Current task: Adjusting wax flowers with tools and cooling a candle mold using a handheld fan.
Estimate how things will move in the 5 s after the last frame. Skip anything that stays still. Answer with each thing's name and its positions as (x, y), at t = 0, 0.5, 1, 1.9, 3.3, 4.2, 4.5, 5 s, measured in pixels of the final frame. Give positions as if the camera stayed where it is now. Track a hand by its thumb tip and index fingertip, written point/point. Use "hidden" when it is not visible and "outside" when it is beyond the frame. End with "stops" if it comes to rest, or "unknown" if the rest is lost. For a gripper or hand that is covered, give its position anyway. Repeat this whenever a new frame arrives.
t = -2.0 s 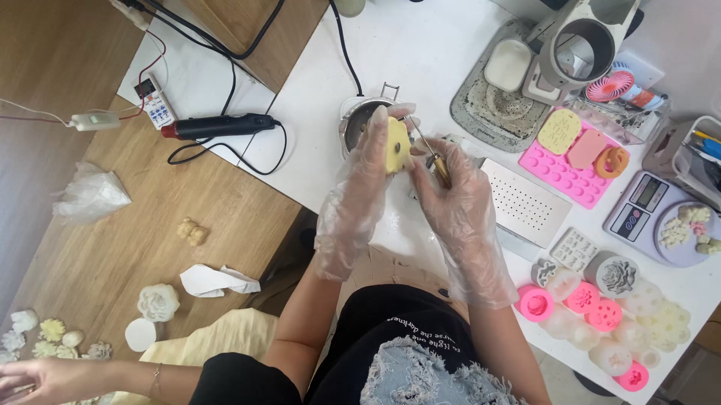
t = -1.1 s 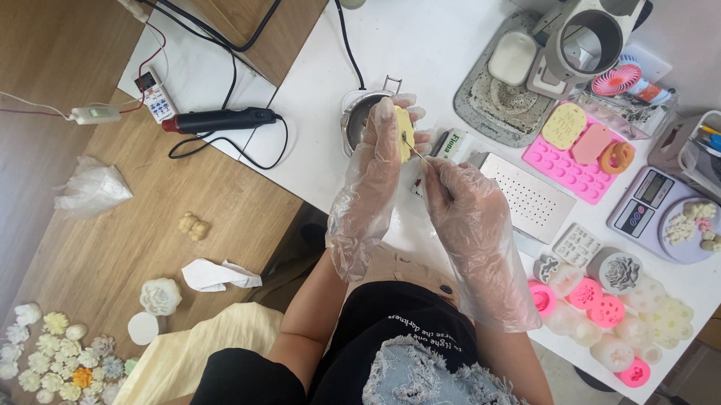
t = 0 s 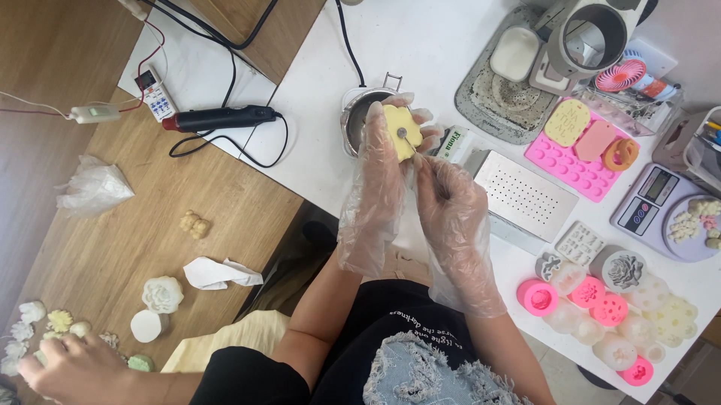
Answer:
yellow wax flower: (402, 132) (396, 129) (392, 129) (395, 121) (396, 133) (398, 131) (396, 129) (372, 124)
wooden-handled awl: (431, 172) (458, 167) (419, 147) (416, 146) (415, 161) (412, 162) (416, 154) (499, 191)
left hand: (369, 106)/(405, 100) (366, 104)/(401, 101) (373, 112)/(403, 109) (380, 109)/(408, 101) (374, 113)/(411, 116) (376, 109)/(411, 113) (374, 113)/(408, 110) (385, 133)/(373, 97)
right hand: (420, 166)/(422, 161) (438, 156)/(447, 169) (406, 149)/(405, 127) (406, 150)/(406, 124) (411, 160)/(406, 136) (405, 163)/(407, 136) (406, 159)/(410, 137) (475, 175)/(479, 176)

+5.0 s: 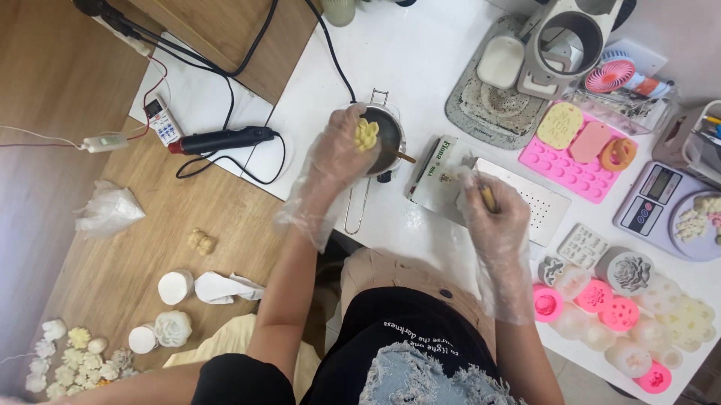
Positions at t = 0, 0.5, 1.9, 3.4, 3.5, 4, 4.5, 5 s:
wooden-handled awl: (486, 194) (572, 235) outside stops
small metal stirring spoon: (403, 156) (403, 156) (403, 156) (393, 147) (393, 142) (384, 136) (377, 136) (354, 134)
left hand: (376, 142)/(363, 108) (363, 149)/(370, 122) (351, 210)/(353, 204) (387, 201)/(376, 195) (376, 210)/(369, 203) (331, 199)/(353, 201) (325, 199)/(352, 202) (318, 208)/(349, 207)
right hand: (462, 179)/(466, 179) (554, 218)/(551, 216) (641, 158)/(652, 145) (388, 159)/(401, 142) (393, 152)/(400, 144) (381, 125)/(383, 121) (377, 130)/(376, 131) (356, 138)/(356, 133)

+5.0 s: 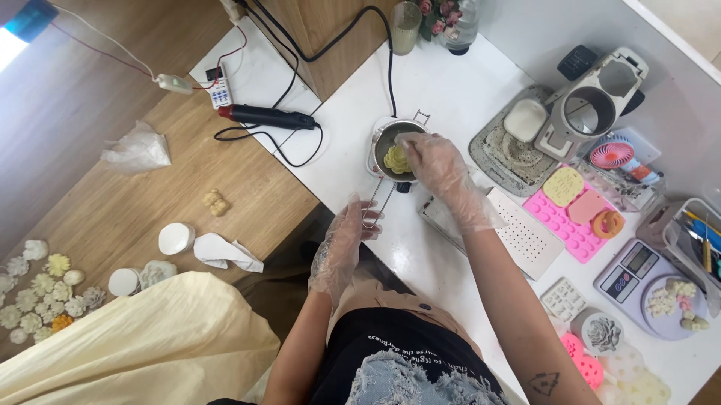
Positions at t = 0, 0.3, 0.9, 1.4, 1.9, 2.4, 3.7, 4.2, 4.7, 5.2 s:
small metal stirring spoon: (400, 143) (399, 146) (424, 150) (415, 153) (418, 153) (429, 160) (433, 176) (428, 175) (431, 174) (456, 142)
left hand: (354, 195)/(375, 207) (348, 200)/(369, 213) (337, 203)/(354, 216) (336, 192)/(353, 205) (331, 187)/(348, 202) (358, 186)/(367, 199) (321, 200)/(325, 197) (403, 152)/(402, 146) stops
right hand: (405, 143)/(404, 141) (402, 144)/(402, 139) (434, 140)/(430, 146) (415, 148)/(416, 153) (429, 144)/(426, 150) (445, 153)/(441, 157) (442, 183)/(439, 177) (444, 184)/(441, 175) (445, 182)/(444, 172) (476, 139)/(465, 137)

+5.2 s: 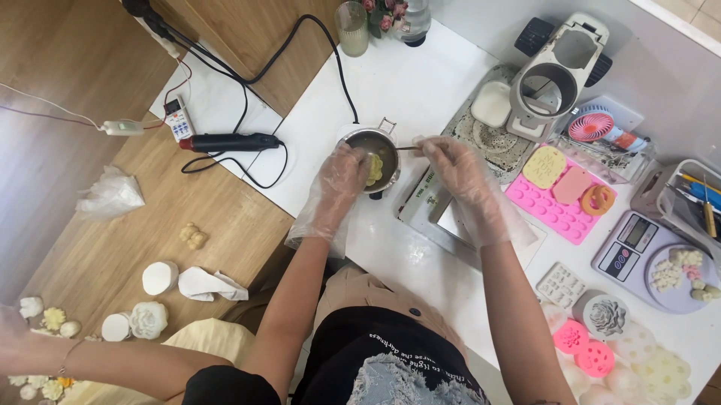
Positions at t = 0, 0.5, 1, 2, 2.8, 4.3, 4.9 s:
small metal stirring spoon: (410, 147) (401, 169) (395, 174) hidden hidden hidden hidden
right hand: (424, 145)/(414, 143) (405, 176)/(404, 165) (400, 180)/(397, 165) (394, 172)/(400, 169) (399, 162)/(396, 157) (399, 173)/(399, 172) (398, 170)/(398, 172)

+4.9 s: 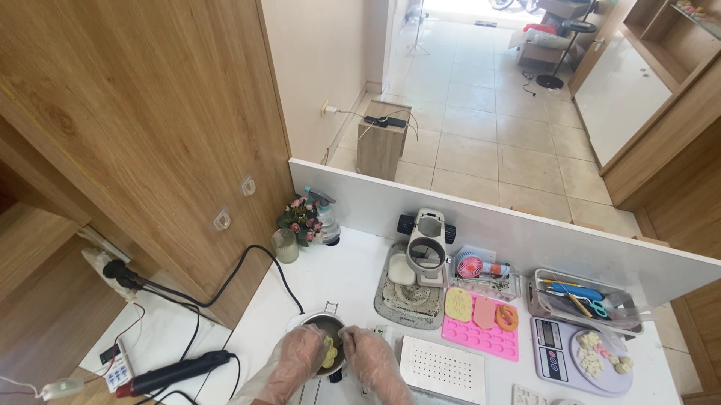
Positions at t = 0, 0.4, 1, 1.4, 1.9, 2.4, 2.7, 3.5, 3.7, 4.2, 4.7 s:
yellow wax flower: (328, 353) (329, 354) (329, 357) (328, 354) (330, 352) (331, 352) (333, 354) (330, 336) (331, 341) (329, 334) (329, 332)
small metal stirring spoon: hidden hidden hidden hidden hidden hidden hidden (351, 334) (351, 340) (346, 346) (345, 352)
left hand: (322, 343)/(315, 343) (319, 349)/(315, 344) (318, 351)/(315, 348) (316, 353)/(314, 348) (319, 350)/(317, 345) (319, 348)/(317, 343) (319, 346)/(317, 341) (324, 331)/(317, 328) (326, 329)/(313, 334) (321, 326)/(312, 327) (323, 323)/(312, 325)
right hand: (346, 334)/(347, 336) (348, 333)/(348, 336) (344, 331)/(347, 335) (346, 327)/(350, 333) (344, 327)/(349, 329) (350, 329)/(352, 331) (352, 330)/(355, 330) (361, 334)/(363, 333) (363, 335)/(361, 336) (353, 346)/(352, 348) (354, 346)/(353, 347)

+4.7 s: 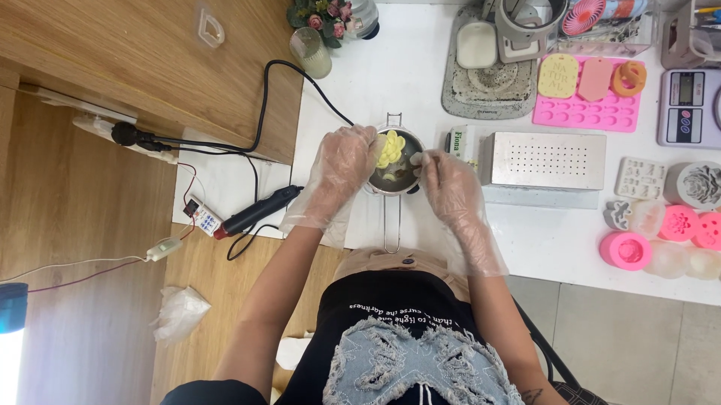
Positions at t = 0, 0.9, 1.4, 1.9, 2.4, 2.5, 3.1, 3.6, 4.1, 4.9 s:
small metal stirring spoon: (413, 166) (412, 167) (414, 162) (413, 153) (414, 154) (414, 155) (408, 156) (410, 146) (393, 147) (406, 136)
left hand: (379, 140)/(367, 144) (373, 140)/(363, 144) (378, 143)/(367, 145) (374, 138)/(363, 140) (378, 137)/(365, 140) (377, 137)/(363, 142) (365, 151)/(369, 144) (378, 149)/(367, 150) (369, 198)/(360, 193) (377, 193)/(398, 202)
right hand: (423, 158)/(421, 160) (418, 160)/(418, 157) (426, 154)/(424, 155) (427, 147)/(423, 144) (426, 147)/(421, 145) (425, 150)/(422, 149) (413, 155)/(410, 155) (427, 146)/(424, 142) (411, 153)/(406, 146) (408, 127)/(414, 133)

